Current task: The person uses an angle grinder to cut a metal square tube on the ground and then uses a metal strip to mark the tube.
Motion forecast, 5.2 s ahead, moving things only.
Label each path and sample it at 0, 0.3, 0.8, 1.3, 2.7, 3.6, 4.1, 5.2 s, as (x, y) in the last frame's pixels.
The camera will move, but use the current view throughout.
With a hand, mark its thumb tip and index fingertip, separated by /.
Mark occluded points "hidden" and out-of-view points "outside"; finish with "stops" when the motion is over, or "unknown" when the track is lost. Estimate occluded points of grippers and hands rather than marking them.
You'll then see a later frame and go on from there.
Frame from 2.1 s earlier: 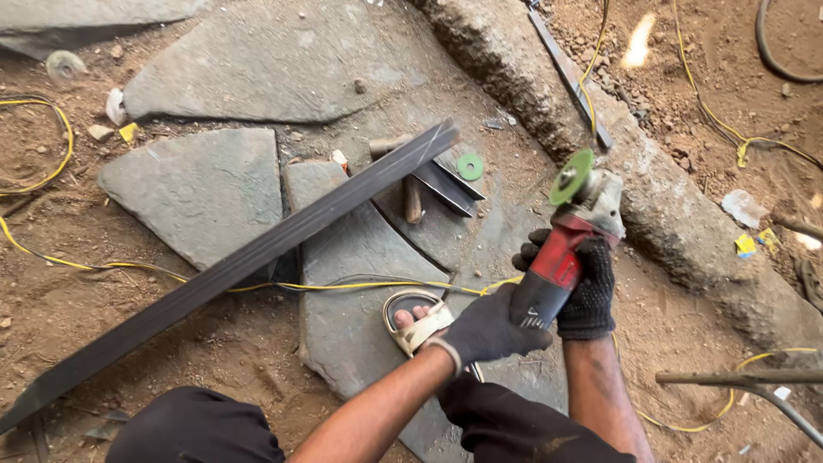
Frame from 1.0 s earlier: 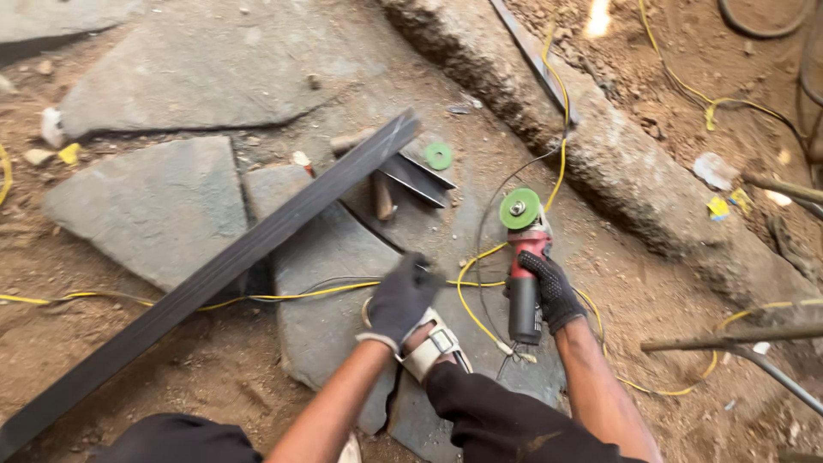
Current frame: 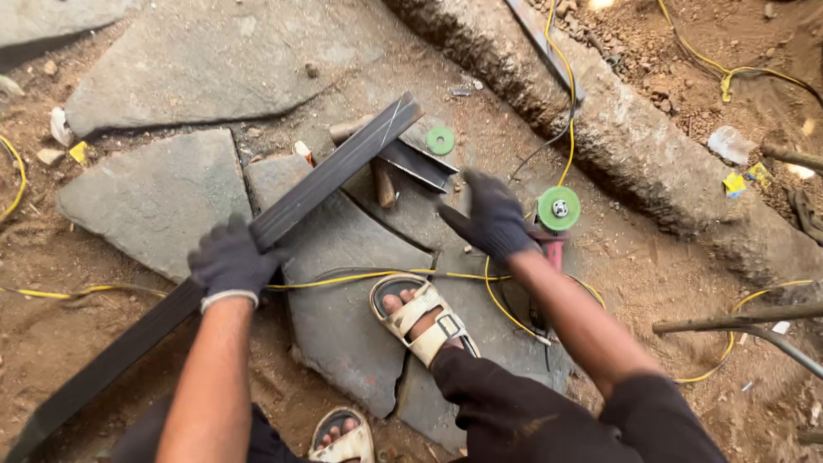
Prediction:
red angle grinder with green disc: (550, 247) (550, 247) (550, 247) (550, 247) (550, 247) (520, 237) (377, 202) (381, 208)
long dark metal square tube: (231, 261) (246, 238) (264, 144) (260, 281) (283, 281) (263, 272) (257, 292) (257, 292)
short metal channel offcut: (419, 165) (393, 167) outside hidden hidden hidden hidden hidden
ball-peen hammer with wooden handle: (379, 175) (379, 175) (379, 175) hidden (318, 171) (314, 201) stops
left hand: (290, 259)/(237, 235) (292, 266)/(263, 257) (320, 254)/(299, 239) (323, 284)/(304, 268) (311, 294)/(279, 286) (309, 261)/(280, 265) (433, 286)/(372, 219) (426, 292)/(400, 262)
right hand: (442, 209)/(470, 176) (412, 181)/(411, 172) outside (550, 436)/(578, 411) (343, 197)/(356, 183) (507, 233)/(527, 234) (413, 192)/(424, 162) (450, 172)/(400, 196)

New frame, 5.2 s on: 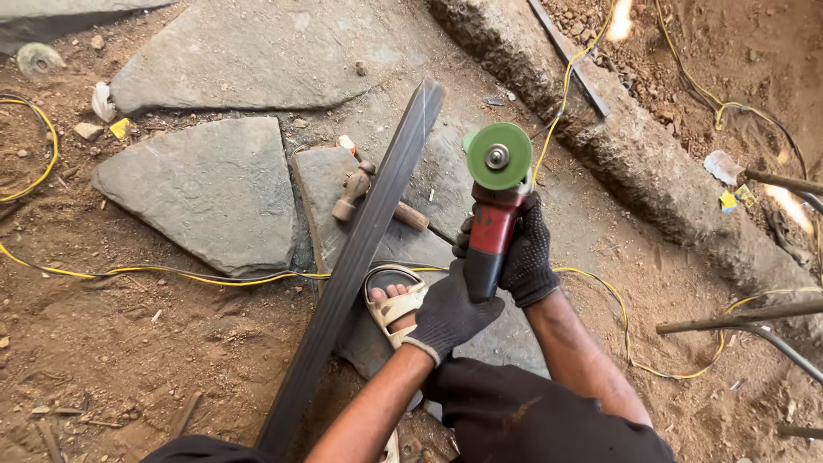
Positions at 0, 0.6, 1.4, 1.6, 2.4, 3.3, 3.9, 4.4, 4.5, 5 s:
red angle grinder with green disc: (492, 221) (531, 224) (527, 229) (538, 233) (515, 194) (516, 199) (513, 201) stops
long dark metal square tube: (350, 277) (352, 287) (323, 287) (284, 301) (275, 301) (274, 294) (284, 296) stops
left hand: (503, 300)/(469, 267) (384, 298)/(334, 272) (354, 301)/(318, 281) (317, 315)/(290, 280) (308, 309)/(280, 280) (328, 302)/(282, 279) (335, 295)/(302, 277) stops
right hand: (535, 190)/(478, 205) (581, 194)/(512, 202) (579, 200)/(516, 214) (587, 195)/(525, 213) (518, 157)/(528, 181) (523, 179)/(526, 180) (518, 181)/(520, 181) (521, 176)/(529, 194) stops

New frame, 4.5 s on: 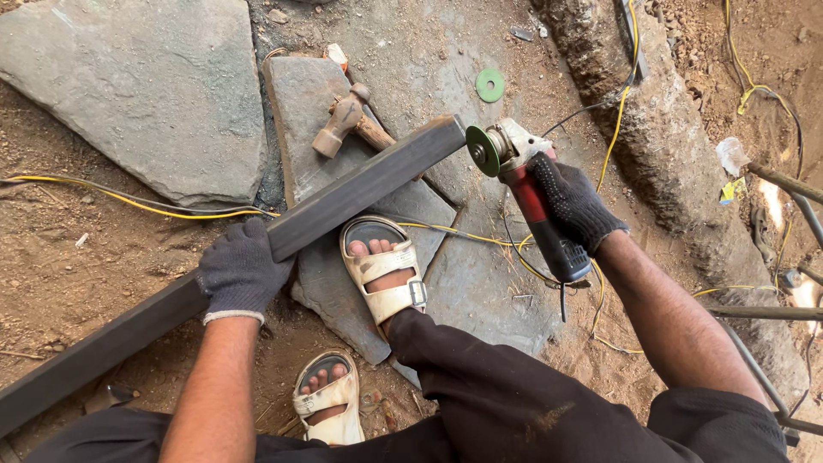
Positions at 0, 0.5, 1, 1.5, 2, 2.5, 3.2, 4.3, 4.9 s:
red angle grinder with green disc: (529, 198) (529, 199) (533, 201) (534, 198) (541, 189) (545, 193) (540, 187) stops
long dark metal square tube: (238, 264) (242, 262) (251, 262) (256, 259) (259, 263) (264, 261) (267, 263) stops
left hand: (293, 258)/(253, 230) (295, 257)/(253, 231) (331, 240)/(294, 207) (331, 237)/(299, 210) (330, 231)/(306, 212) (333, 232)/(309, 214) (342, 238)/(310, 215) stops
right hand: (534, 167)/(534, 176) (534, 162)/(534, 181) (539, 161)/(539, 180) (537, 157)/(538, 188) (541, 148)/(544, 176) (542, 155)/(547, 178) (535, 153)/(536, 169) stops

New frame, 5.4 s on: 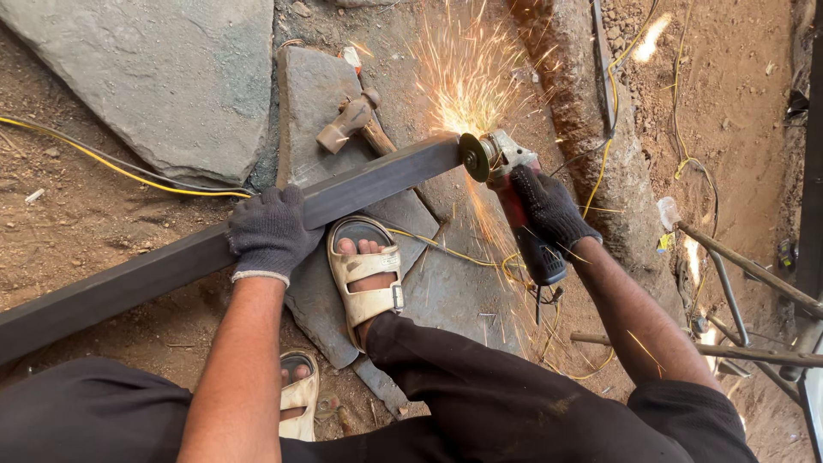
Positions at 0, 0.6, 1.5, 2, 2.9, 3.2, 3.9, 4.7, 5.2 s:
red angle grinder with green disc: (514, 206) (515, 199) (513, 196) (513, 196) (508, 222) (497, 232) (496, 239) (542, 210) (540, 222)
long dark metal square tube: (235, 242) (235, 240) (231, 240) (231, 240) (212, 222) (210, 211) (298, 244) (323, 273) (323, 273)
left hand: (320, 226)/(288, 198) (320, 228)/(289, 198) (316, 224)/(287, 194) (319, 225)/(286, 195) (323, 206)/(282, 175) (323, 192)/(275, 168) (358, 187)/(310, 223) (517, 300)/(492, 228) (508, 315)/(473, 247)
right hand: (518, 178)/(514, 183) (515, 172)/(514, 176) (516, 166)/(514, 175) (513, 163)/(511, 179) (557, 205)/(496, 213) (546, 216)/(488, 224) (544, 218)/(485, 224) (607, 209)/(535, 174) (599, 220)/(533, 201)

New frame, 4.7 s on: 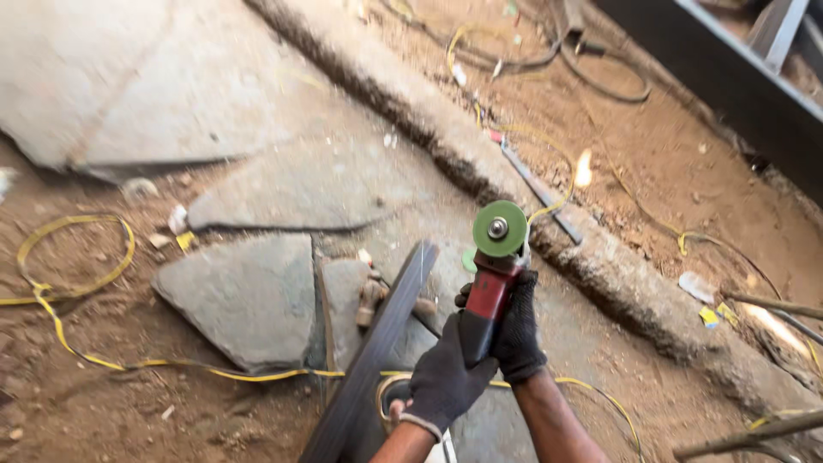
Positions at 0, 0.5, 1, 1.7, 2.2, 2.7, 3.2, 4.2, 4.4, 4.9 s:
red angle grinder with green disc: (489, 289) (499, 299) (483, 311) (447, 321) (442, 313) (441, 316) (442, 315) (468, 295) (461, 297) (456, 305)
long dark metal square tube: (354, 392) (354, 392) (354, 392) (339, 355) (335, 350) (332, 353) (332, 354) (356, 321) (362, 310) (364, 309)
left hand: (497, 362)/(461, 316) (510, 382)/(461, 336) (501, 380)/(456, 351) (381, 339)/(349, 327) (378, 336)/(346, 324) (376, 338)/(344, 326) (377, 341)/(345, 327) (395, 312)/(357, 301) stops
right hand: (533, 271)/(478, 268) (541, 281)/(489, 286) (516, 282)/(472, 289) (461, 286)/(446, 309) (456, 281)/(440, 308) (455, 284)/(438, 310) (454, 284)/(438, 310) (484, 263)/(467, 288) (474, 267)/(460, 290) (465, 275)/(461, 299)

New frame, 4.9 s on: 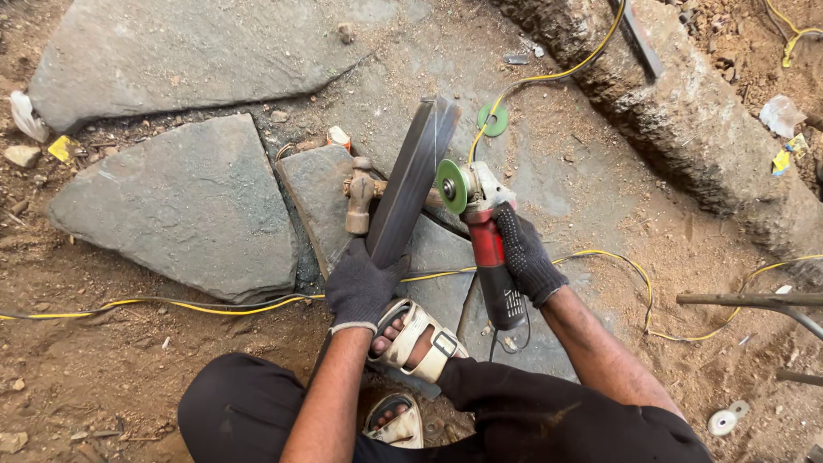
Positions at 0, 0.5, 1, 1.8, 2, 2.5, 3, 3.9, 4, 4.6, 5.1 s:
red angle grinder with green disc: (486, 240) (486, 240) (484, 239) (484, 232) (483, 231) (484, 223) (483, 218) (483, 201) (482, 200) (485, 189) (526, 167)
right hand: (502, 206)/(492, 227) (500, 205)/(486, 227) (502, 203)/(482, 223) (502, 197)/(482, 223) (504, 195)/(481, 219) (507, 188)/(486, 210) (508, 181)/(483, 204) (508, 164)/(483, 185) (508, 163)/(482, 182) (509, 151)/(483, 172) (581, 133)/(510, 150)

